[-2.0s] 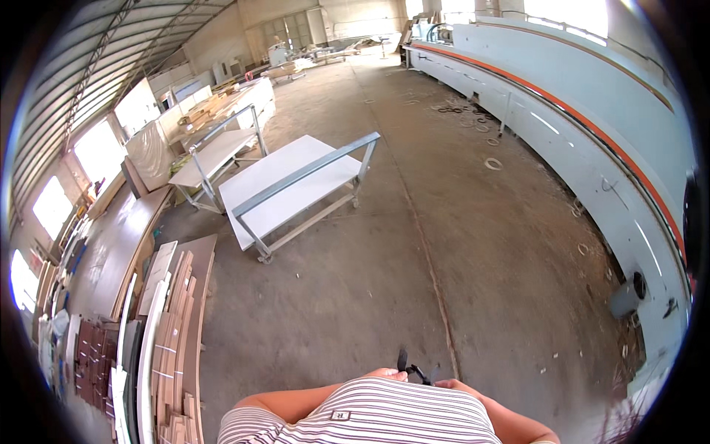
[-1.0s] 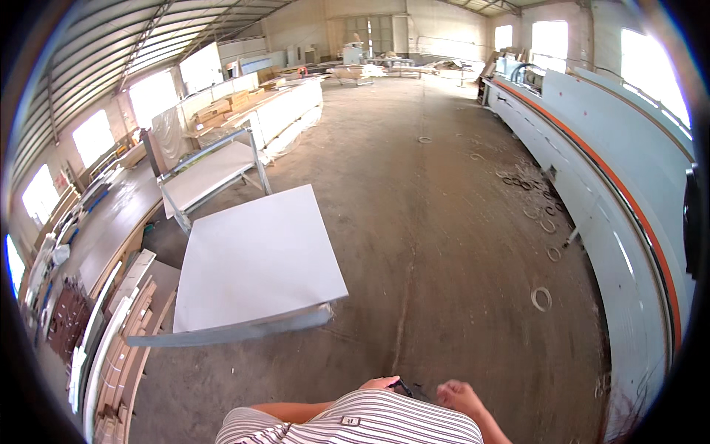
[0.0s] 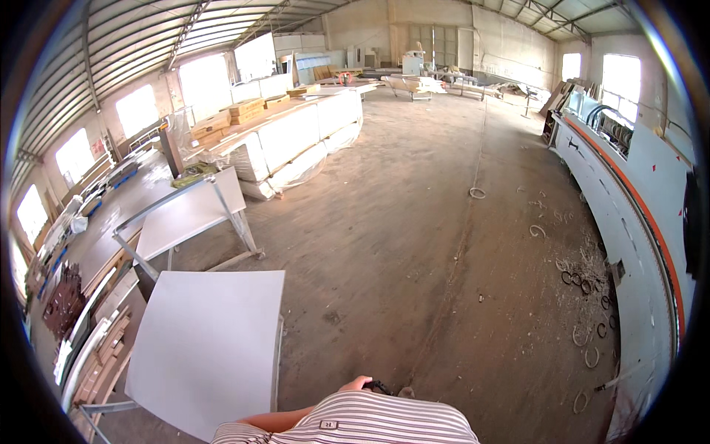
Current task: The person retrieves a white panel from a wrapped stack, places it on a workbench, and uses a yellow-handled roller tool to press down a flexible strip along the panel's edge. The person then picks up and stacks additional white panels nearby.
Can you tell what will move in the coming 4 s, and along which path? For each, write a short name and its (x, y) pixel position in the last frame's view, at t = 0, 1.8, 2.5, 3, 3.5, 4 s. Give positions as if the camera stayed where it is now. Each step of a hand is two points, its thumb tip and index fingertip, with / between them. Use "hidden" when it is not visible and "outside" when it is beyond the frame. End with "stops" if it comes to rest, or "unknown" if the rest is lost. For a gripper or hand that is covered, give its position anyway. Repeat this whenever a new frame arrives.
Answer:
left hand: (368, 397)/(370, 383) (357, 128)/(359, 129) (342, 117)/(343, 119) (332, 101)/(331, 102) (336, 94)/(333, 90) (328, 82)/(328, 80)
right hand: (475, 433)/(479, 433) (409, 166)/(410, 168) (372, 117)/(372, 118) (357, 110)/(357, 111) (343, 91)/(341, 87) (337, 79)/(337, 79)

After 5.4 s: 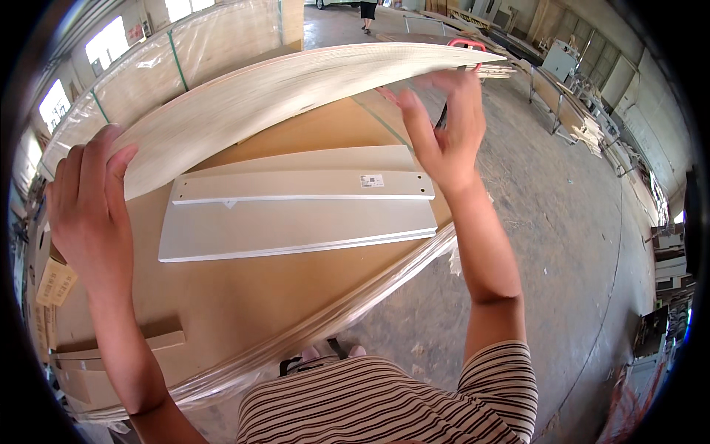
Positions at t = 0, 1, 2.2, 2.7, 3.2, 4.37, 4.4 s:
large square grey-white panel: (277, 94) (327, 111) (338, 131) (330, 215) (310, 231) (349, 246) (349, 247)
narrow white board with holes and label: (302, 185) (302, 184) (326, 186) hidden hidden (193, 201) (193, 201)
left hand: (115, 154)/(110, 129) (156, 213)/(131, 185) (176, 262)/(164, 245) (262, 362)/(263, 355) (266, 377)/(263, 369) (263, 370)/(240, 347) (260, 368)/(240, 347)
right hand: (404, 96)/(415, 87) (416, 188)/(425, 188) (451, 193)/(448, 194) (436, 243)/(436, 239) (435, 283)/(435, 270) (466, 325)/(461, 312) (464, 326)/(459, 313)

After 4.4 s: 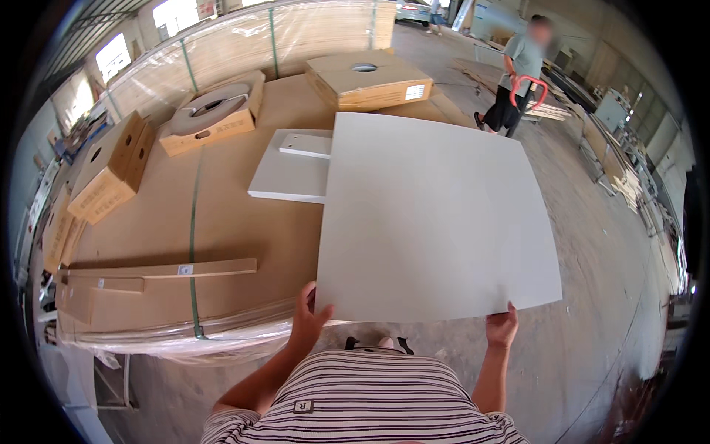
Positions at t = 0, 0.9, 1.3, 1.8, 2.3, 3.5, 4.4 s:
large square grey-white panel: (433, 216) (456, 204) (464, 157) (470, 201) (450, 210) (439, 212) (449, 215)
left hand: (332, 308)/(315, 285) (282, 217)/(289, 209) (260, 129)/(293, 139) (383, 253)/(405, 227) (357, 249)/(376, 241) (334, 352)/(339, 353) (313, 425)/(316, 424)
right hand: (511, 304)/(508, 293) (537, 250)/(533, 236) (558, 184)/(545, 181) (528, 234)/(519, 223) (500, 275)/(498, 261) (490, 265)/(487, 256) (443, 300)/(431, 296)

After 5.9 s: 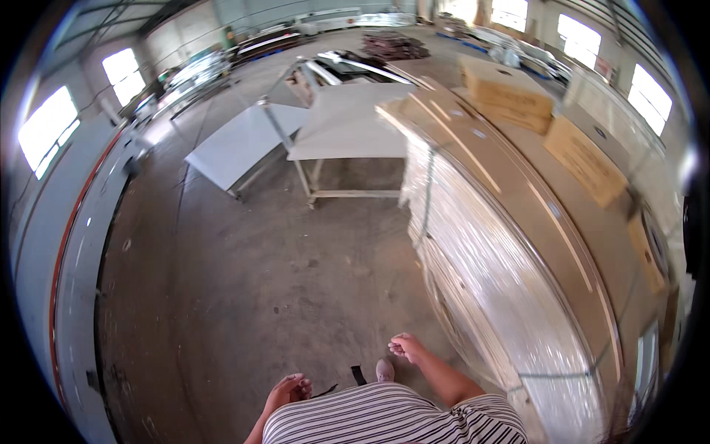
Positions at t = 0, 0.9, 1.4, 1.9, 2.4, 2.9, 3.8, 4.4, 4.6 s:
right hand: (393, 337)/(392, 339) (312, 236)/(313, 237) (196, 181)/(197, 182) (217, 192)/(218, 193) (158, 157)/(160, 158) (164, 151)/(166, 153) (194, 122)/(194, 123) (207, 110)/(208, 110) (207, 92)/(207, 93)

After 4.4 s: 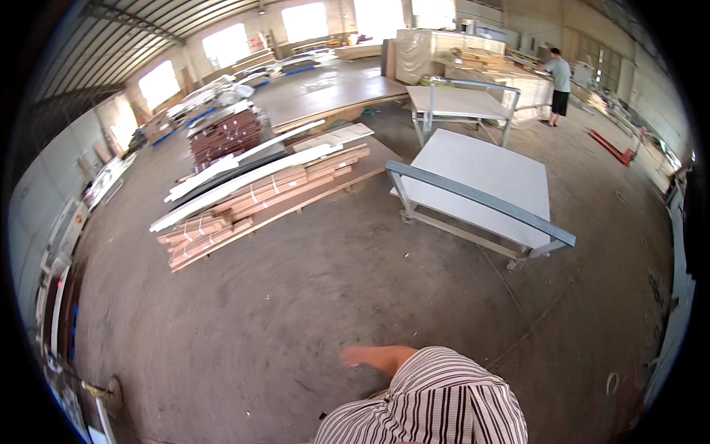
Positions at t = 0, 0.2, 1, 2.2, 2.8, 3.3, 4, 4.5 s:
left hand: (292, 430)/(290, 423) (234, 405)/(236, 401) (141, 333)/(145, 333) (85, 301)/(88, 302) (72, 312)/(74, 313) (64, 323)/(67, 323) (59, 354)/(60, 354) unknown
right hand: (349, 366)/(348, 365) (256, 383)/(261, 384) (257, 317)/(257, 320) (132, 280)/(134, 278) (99, 295)/(100, 294) (90, 304)/(91, 302) (75, 337)/(76, 336) (66, 375)/(67, 375)

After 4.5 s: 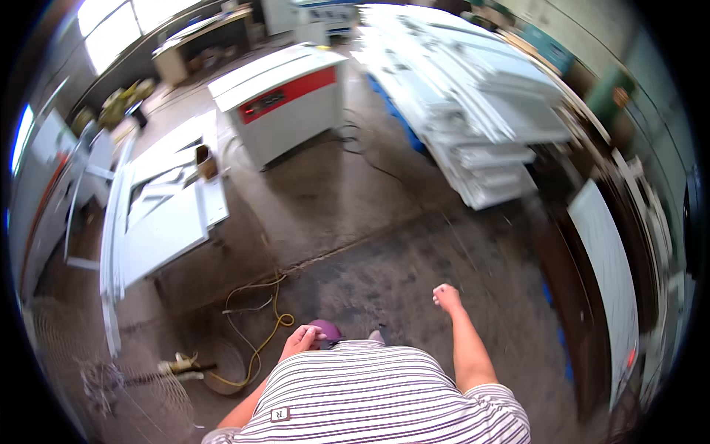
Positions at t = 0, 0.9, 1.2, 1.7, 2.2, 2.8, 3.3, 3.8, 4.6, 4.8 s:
white rectangular panel with centre sticker: (164, 235) (164, 235) (164, 235) (186, 257) (194, 263) (203, 252) (223, 151) (272, 115) (276, 114) (270, 136)
left hand: (315, 330)/(322, 332) (254, 193)/(261, 198) (244, 228)/(250, 226) (218, 250)/(223, 259) (208, 264)/(219, 266) (201, 212)/(213, 213) (192, 139)/(203, 148) (230, 99)/(238, 105) (249, 125)/(252, 128) (244, 122)/(247, 125)
right hand: (437, 291)/(437, 293) (356, 161)/(362, 163) (279, 130)/(282, 132) (217, 181)/(212, 179) (202, 193)/(208, 190) (176, 172)/(184, 173) (233, 85)/(238, 91) (292, 68)/(298, 74) (288, 82)/(289, 77) (323, 58)/(324, 54)

